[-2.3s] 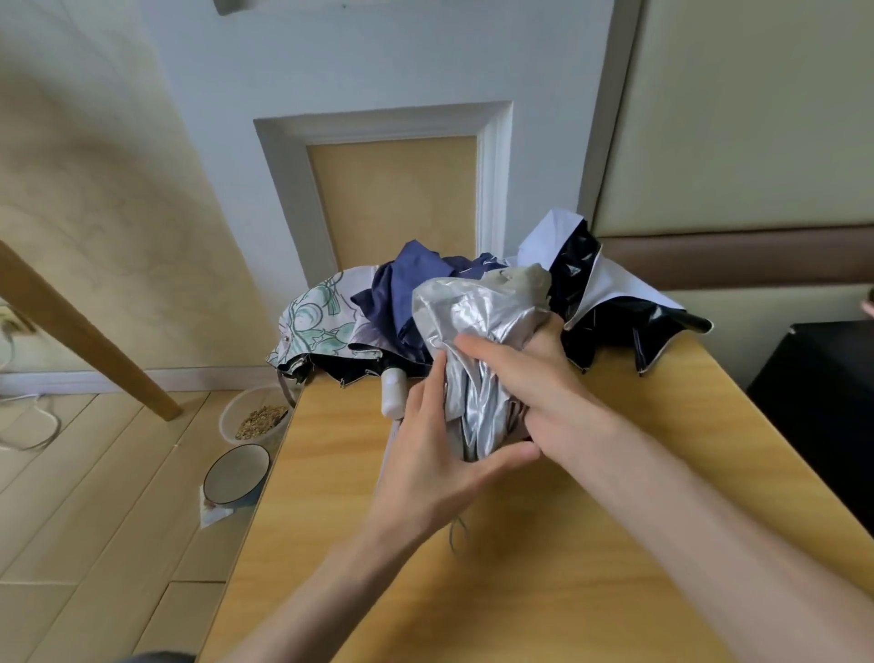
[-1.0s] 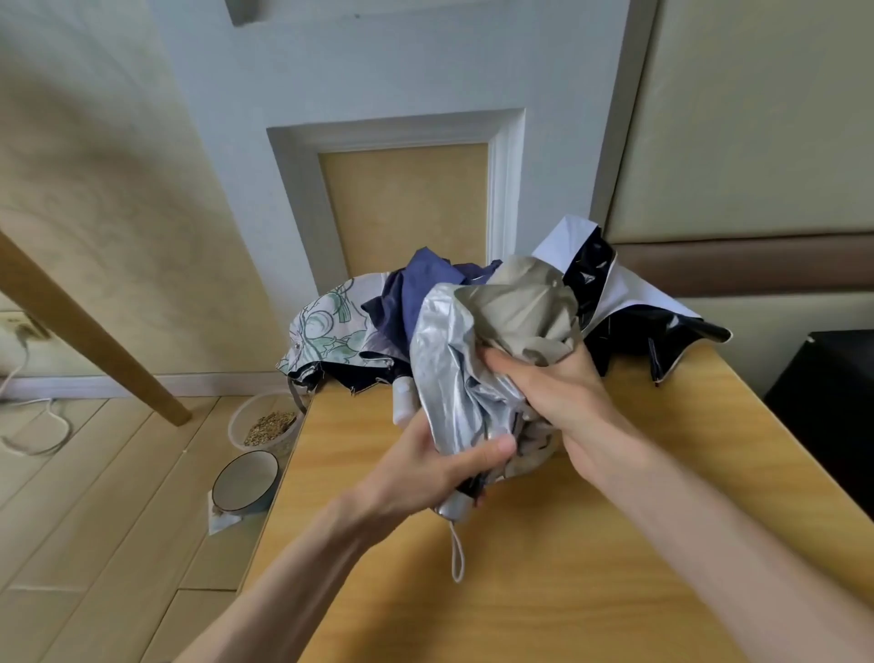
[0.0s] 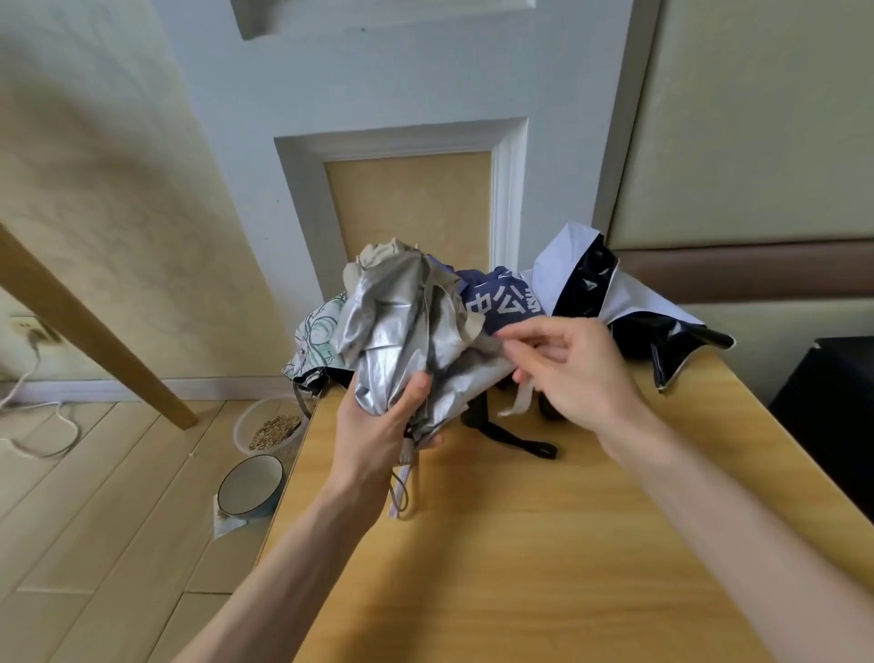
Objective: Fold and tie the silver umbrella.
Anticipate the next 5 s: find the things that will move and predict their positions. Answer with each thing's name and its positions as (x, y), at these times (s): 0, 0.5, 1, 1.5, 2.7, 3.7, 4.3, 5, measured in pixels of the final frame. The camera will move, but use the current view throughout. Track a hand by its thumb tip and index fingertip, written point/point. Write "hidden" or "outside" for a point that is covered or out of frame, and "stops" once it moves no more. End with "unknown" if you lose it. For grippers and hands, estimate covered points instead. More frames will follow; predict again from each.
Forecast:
silver folding umbrella: (406, 342) (386, 327) (375, 322) (375, 331) (393, 326) (360, 319) (391, 333) (396, 330)
left hand: (428, 379)/(416, 365) (389, 349)/(370, 345) (373, 350)/(355, 335) (352, 350)/(354, 349) (394, 350)/(354, 330) (379, 357)/(317, 339) (424, 369)/(350, 341) (430, 376)/(347, 330)
right hand: (510, 344)/(498, 337) (567, 300)/(554, 301) (553, 310)/(543, 298) (536, 346)/(528, 363) (526, 349)/(557, 316) (524, 350)/(529, 338) (537, 319)/(530, 288) (535, 308)/(529, 268)

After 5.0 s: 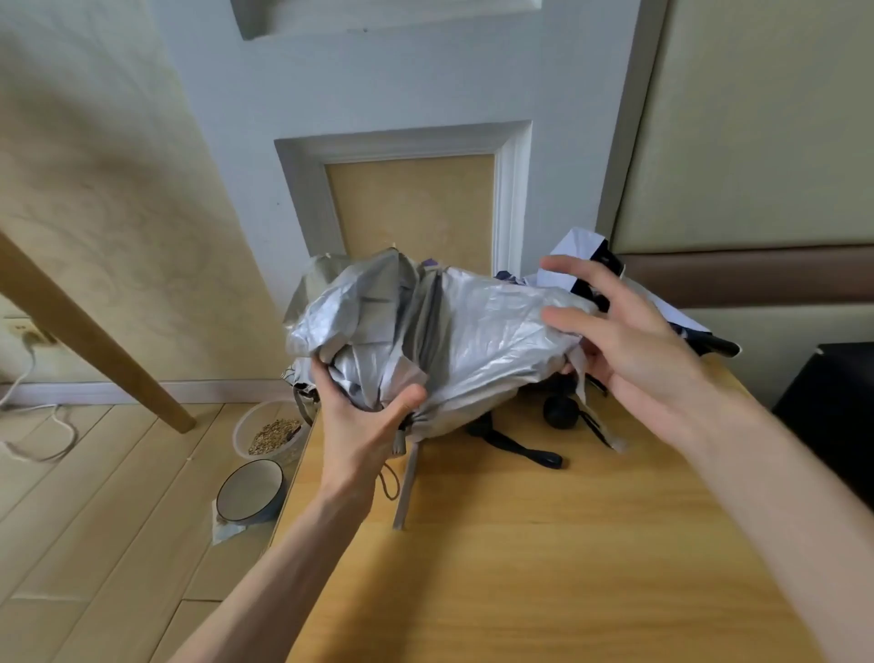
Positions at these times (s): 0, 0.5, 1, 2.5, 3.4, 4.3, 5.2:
silver folding umbrella: (402, 339) (449, 376) (452, 369) (465, 351) (452, 383) (430, 395) (435, 389)
left hand: (437, 386)/(351, 338) (450, 397)/(429, 370) (425, 372)/(426, 352) (370, 344)/(313, 298) (376, 342)/(350, 304) (359, 334)/(373, 305) (444, 397)/(442, 407)
right hand: (544, 318)/(538, 277) (372, 330)/(342, 270) (378, 312)/(390, 283) (448, 274)/(488, 261) (424, 288)/(463, 298) (396, 290)/(431, 302) (405, 271)/(424, 290)

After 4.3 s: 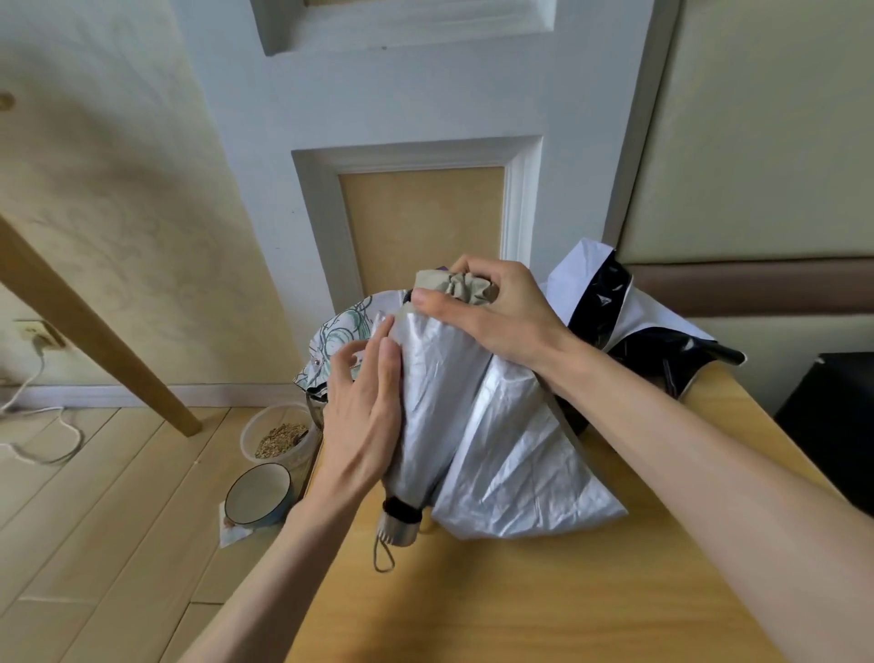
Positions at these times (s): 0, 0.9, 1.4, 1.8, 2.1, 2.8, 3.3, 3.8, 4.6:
silver folding umbrella: (448, 399) (453, 394) (390, 351) (376, 350) (384, 353) (397, 356) (391, 359) (374, 355) (366, 352)
left hand: (382, 339)/(391, 311) (463, 401)/(458, 412) (400, 351)/(373, 350) (417, 366)/(347, 347) (399, 360)/(357, 350) (409, 363)/(356, 355) (407, 369)/(357, 362) (382, 365)/(336, 366) (379, 360)/(327, 357)
right hand: (417, 297)/(449, 309) (426, 280)/(442, 298) (475, 365)/(489, 390) (492, 409)/(500, 382) (563, 332)/(551, 332) (549, 347)/(584, 278) (490, 398)/(530, 346) (525, 381)/(508, 379) (533, 373)/(525, 369)

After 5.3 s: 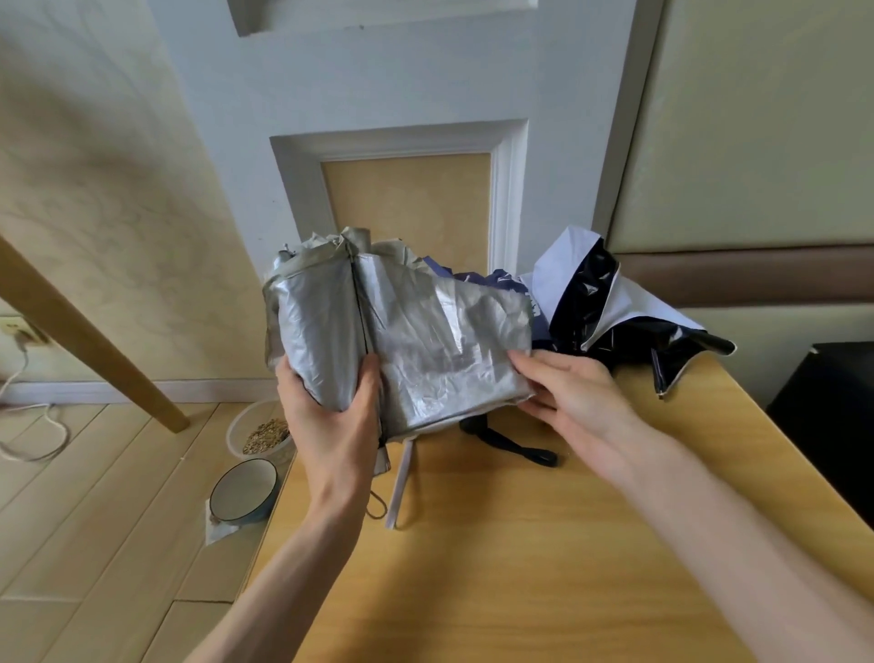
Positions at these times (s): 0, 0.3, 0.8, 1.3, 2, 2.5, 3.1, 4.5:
silver folding umbrella: (355, 342) (348, 340) (362, 340) (360, 341) (452, 347) (445, 352) (448, 364) (411, 375)
left hand: (369, 354)/(321, 341) (361, 354)/(311, 344) (377, 361)/(318, 336) (375, 363)/(318, 339) (434, 373)/(421, 354) (414, 375)/(414, 353) (382, 351)/(412, 383) (418, 364)/(409, 326)
right hand: (510, 357)/(502, 360) (513, 350)/(508, 327) (535, 347)/(522, 334) (543, 323)/(537, 307) (392, 231)/(398, 232) (385, 243)/(417, 236) (431, 280)/(482, 305) (351, 244)/(409, 275)

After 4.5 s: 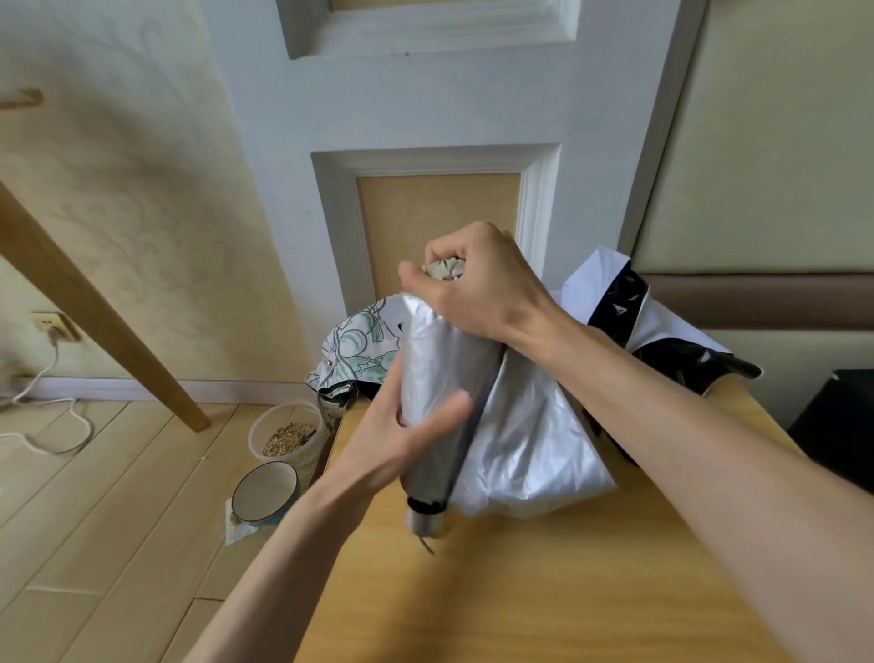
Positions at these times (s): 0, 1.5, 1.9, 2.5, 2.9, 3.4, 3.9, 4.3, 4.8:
silver folding umbrella: (457, 390) (386, 342) (389, 352) (422, 354) (414, 356) (394, 357) (386, 363) (397, 369) (389, 365)
left hand: (468, 380)/(452, 342) (396, 344)/(366, 338) (400, 352)/(373, 340) (450, 387)/(402, 355) (439, 375)/(395, 354) (425, 368)/(371, 353) (413, 371)/(361, 360) (434, 380)/(378, 364) (419, 376)/(366, 363)
right hand: (405, 264)/(460, 295) (475, 386)/(481, 348) (487, 409)/(500, 377) (596, 324)/(584, 331) (573, 336)/(591, 308) (495, 403)/(568, 348) (495, 410)/(522, 382) (542, 381)/(546, 380) (508, 380)/(531, 356)

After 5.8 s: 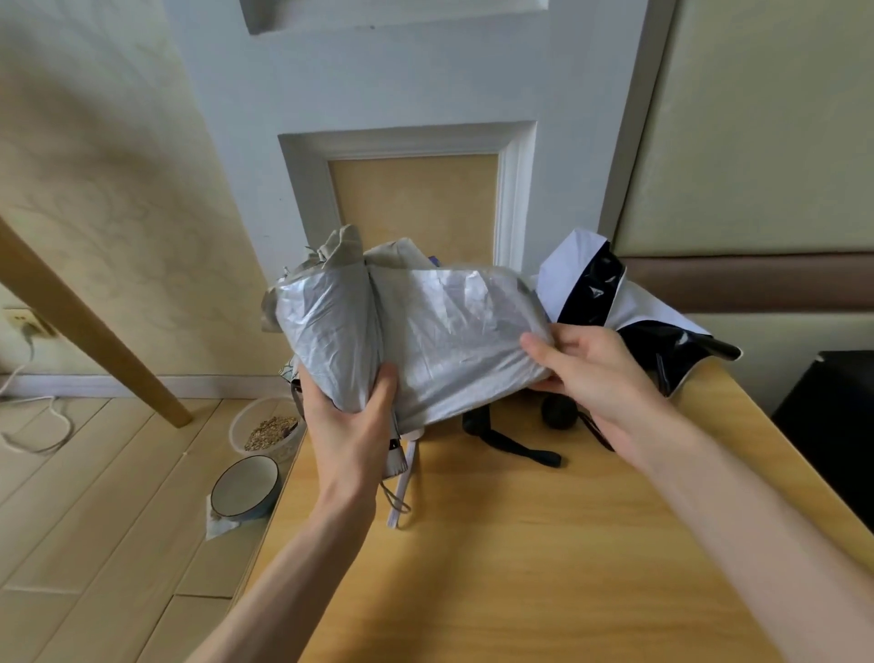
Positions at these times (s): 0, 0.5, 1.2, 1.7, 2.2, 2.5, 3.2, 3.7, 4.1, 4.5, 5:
silver folding umbrella: (363, 344) (402, 347) (416, 353) (381, 340) (375, 342) (380, 342) (405, 350) (439, 351) (443, 352) (440, 356) (366, 344)
left hand: (387, 364)/(329, 330) (425, 386)/(373, 333) (429, 388)/(384, 333) (400, 365)/(351, 319) (394, 366)/(344, 324) (425, 369)/(351, 320) (420, 365)/(416, 352) (374, 348)/(419, 399) (364, 355)/(305, 318) (460, 394)/(421, 329) (391, 352)/(373, 354)
right hand: (523, 340)/(515, 334) (521, 346)/(545, 269) (524, 337)/(530, 331) (541, 356)/(542, 353) (540, 318)/(539, 306) (504, 306)/(501, 267) (386, 253)/(381, 207) (446, 298)/(452, 295) (431, 282)/(448, 270) (390, 259)/(428, 268) (439, 355)/(451, 329)

